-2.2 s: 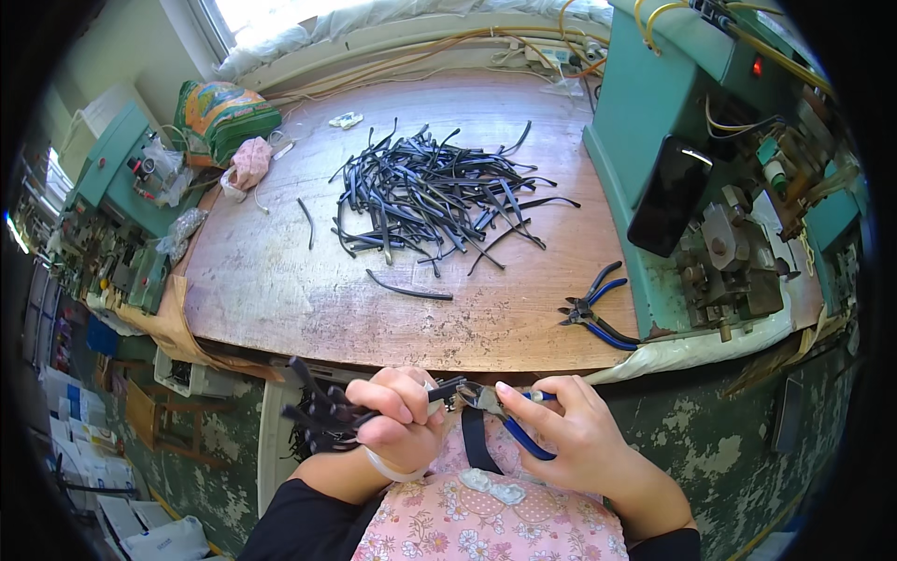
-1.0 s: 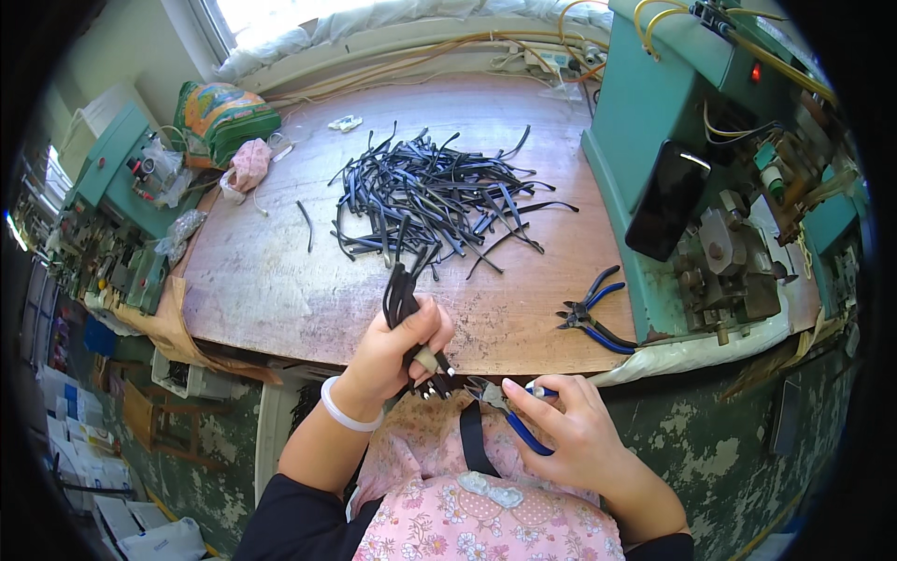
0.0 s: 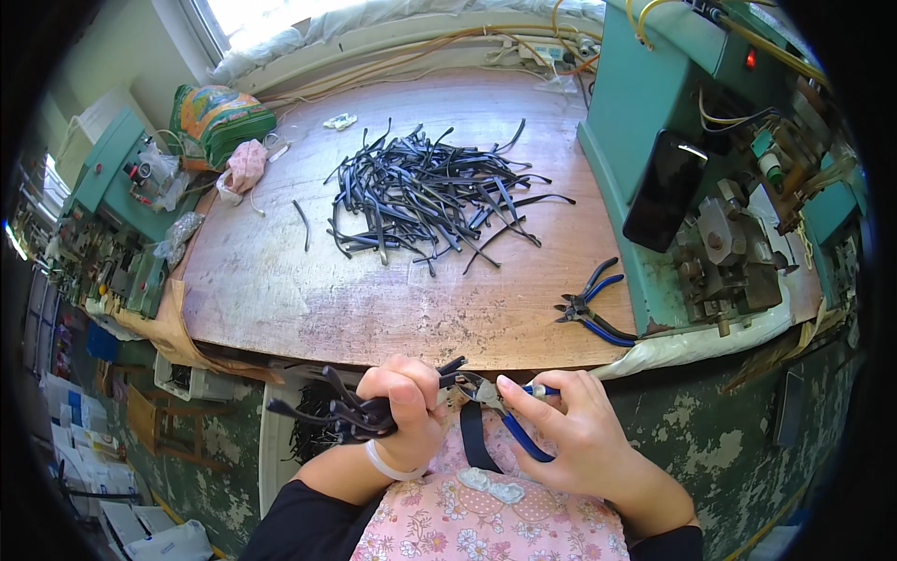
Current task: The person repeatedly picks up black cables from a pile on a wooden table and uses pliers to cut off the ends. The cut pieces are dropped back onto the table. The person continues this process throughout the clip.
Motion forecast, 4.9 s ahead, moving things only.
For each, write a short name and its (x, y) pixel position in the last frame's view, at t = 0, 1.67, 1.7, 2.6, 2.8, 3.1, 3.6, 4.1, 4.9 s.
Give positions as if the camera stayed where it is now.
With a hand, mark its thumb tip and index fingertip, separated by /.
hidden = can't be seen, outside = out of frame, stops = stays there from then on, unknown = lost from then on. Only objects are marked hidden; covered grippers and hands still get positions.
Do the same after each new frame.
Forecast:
blue-handled cutting pliers: (503, 405) (525, 381) (516, 386) (507, 408) (513, 410) (517, 407) (513, 423) (522, 403) (507, 406)
large bunch of black plastic strips: (376, 407) (405, 311) (406, 317) (363, 410) (371, 375) (381, 366) (425, 286) (419, 274) (376, 393)
left hand: (396, 389)/(414, 398) (400, 248)/(420, 291) (395, 255)/(417, 307) (342, 455)/(405, 415) (321, 378)/(393, 388) (323, 339)/(390, 371) (454, 300)/(446, 288) (433, 249)/(436, 280) (368, 406)/(405, 387)
right hand: (525, 438)/(500, 387) (524, 437)/(532, 363) (520, 440)/(521, 371) (533, 454)/(511, 394) (531, 458)/(513, 403) (536, 451)/(521, 394) (532, 462)/(515, 409) (535, 446)/(525, 388) (523, 448)/(506, 392)

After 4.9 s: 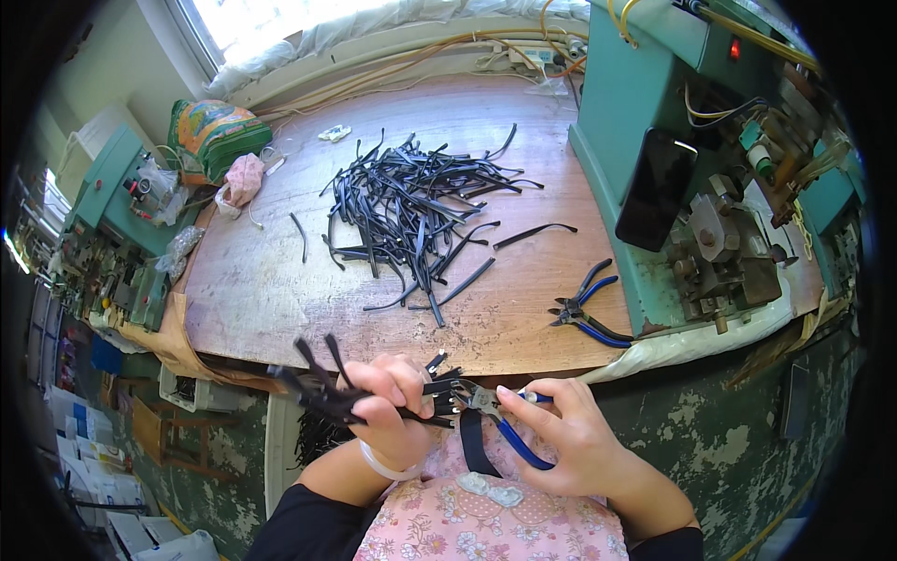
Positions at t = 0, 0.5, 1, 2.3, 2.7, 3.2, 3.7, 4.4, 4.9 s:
blue-handled cutting pliers: (500, 410) (507, 416) (505, 414) (513, 406) (504, 415) (512, 415) (517, 418) (503, 409) (509, 420)
large bunch of black plastic strips: (367, 398) (391, 311) (443, 287) (415, 327) (421, 332) (377, 420) (504, 231) (420, 329) (378, 386)
left hand: (359, 410)/(397, 393) (366, 255)/(394, 291) (476, 292)/(467, 274) (419, 294)/(424, 333) (415, 297)/(424, 343) (373, 438)/(402, 412) (534, 231)/(524, 220) (411, 276)/(428, 334) (340, 390)/(395, 399)
right hand: (518, 451)/(498, 396) (520, 451)/(507, 401) (524, 457)/(507, 400) (528, 445)/(514, 393) (528, 447)/(503, 404) (528, 453)/(507, 402) (533, 458)/(518, 402) (522, 443)/(501, 397) (533, 458)/(506, 411)

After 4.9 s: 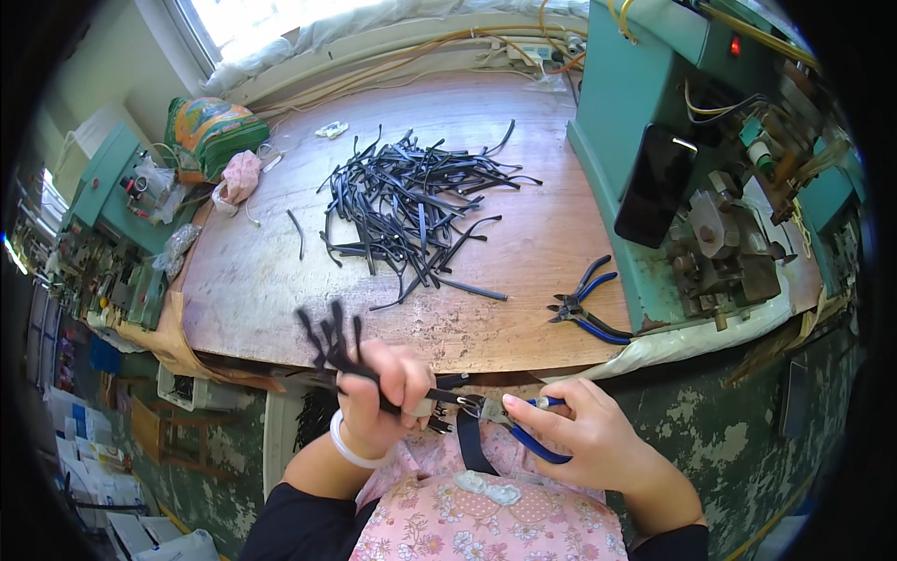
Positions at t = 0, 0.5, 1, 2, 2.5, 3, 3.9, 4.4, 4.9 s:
large bunch of black plastic strips: (376, 383) (396, 355) (442, 319) (418, 352) (392, 396) (486, 242) (418, 333) (390, 372) (381, 382)
left hand: (337, 387)/(394, 396) (358, 317)/(405, 355) (466, 335)/(464, 310) (396, 301)/(429, 353) (370, 419)/(418, 405) (518, 237)/(501, 235) (438, 302)/(434, 324) (406, 360)/(411, 343) (398, 365)/(400, 362)
right hand: (533, 455)/(506, 407) (536, 455)/(515, 402) (540, 456)/(518, 403) (540, 445)/(510, 403) (537, 453)/(515, 402) (538, 454)/(525, 401) (532, 445)/(512, 396) (526, 449)/(507, 402) (519, 450)/(501, 399)

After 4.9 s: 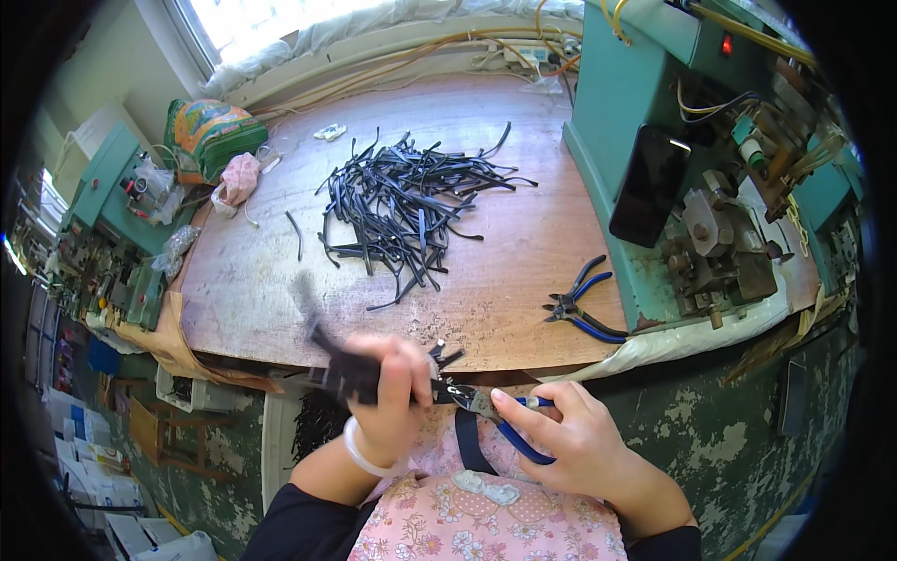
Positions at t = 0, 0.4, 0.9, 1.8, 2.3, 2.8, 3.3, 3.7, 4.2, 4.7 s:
blue-handled cutting pliers: (499, 411) (501, 413) (510, 408) (514, 399) (515, 404) (513, 404) (511, 408) (512, 399) (508, 404) (512, 411)
large bunch of black plastic strips: (376, 379) (391, 248) (414, 255) (386, 363) (385, 359) (420, 281) (440, 299) (416, 329) (398, 357) (392, 377)
left hand: (392, 362)/(395, 359) (404, 258)/(425, 232) (452, 235)/(442, 240) (342, 347)/(398, 366) (336, 330)/(394, 356) (449, 246)/(441, 266) (446, 306)/(465, 279) (418, 290)/(438, 333) (369, 332)/(419, 357) (346, 353)/(406, 371)
right hand: (513, 449)/(495, 397) (515, 450)/(500, 395) (522, 449)/(509, 393) (539, 434)/(510, 386) (535, 443)/(511, 393) (525, 443)/(511, 391) (529, 447)/(513, 393) (529, 443)/(513, 386) (535, 443)/(504, 396) (533, 447)/(511, 396)

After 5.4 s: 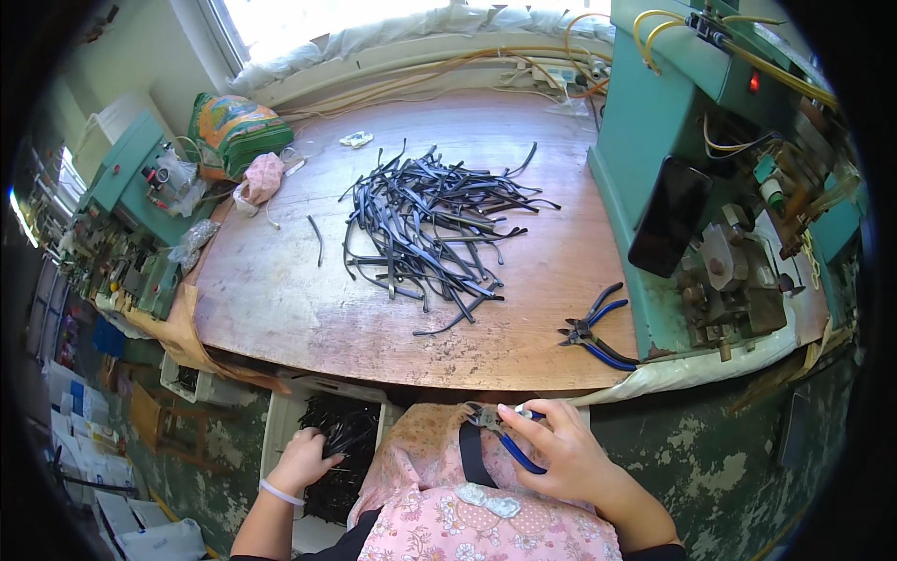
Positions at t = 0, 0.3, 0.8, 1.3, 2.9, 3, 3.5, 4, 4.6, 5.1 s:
small bunch of black plastic strips: hidden hidden (410, 320) (435, 341) (431, 334) (431, 335) (377, 406) (421, 305) (435, 316) (424, 331)
left hand: (337, 458)/(322, 440) (384, 314)/(373, 316) (402, 294)/(425, 328) (431, 337)/(436, 388) (411, 304)/(440, 352) (411, 305)/(440, 352) (360, 420)/(406, 396) (445, 295)/(448, 290) (451, 316)/(436, 280) (429, 313)/(443, 354)
right hand: (515, 465)/(500, 413) (515, 472)/(501, 421) (510, 456)/(514, 391) (519, 459)/(494, 419) (511, 456)/(491, 410) (512, 456)/(491, 411) (506, 460)/(491, 408) (515, 461)/(506, 411) (514, 456)/(505, 405) (514, 453)/(499, 406)

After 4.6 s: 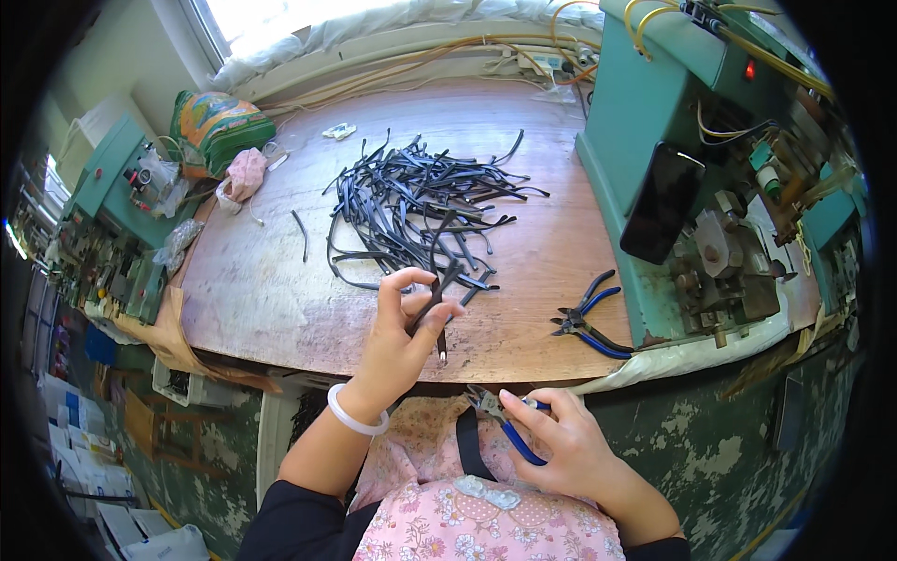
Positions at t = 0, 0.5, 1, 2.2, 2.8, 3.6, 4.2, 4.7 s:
small bunch of black plastic strips: (428, 309) (417, 325) (379, 375) (435, 310) (416, 332) (385, 381) (458, 305) (426, 323)
left hand: (444, 309)/(427, 271) (421, 306)/(437, 349) (370, 357)/(410, 377) (451, 305)/(447, 264) (429, 308)/(433, 360) (400, 345)/(425, 377) (467, 304)/(471, 291) (440, 306)/(455, 342)

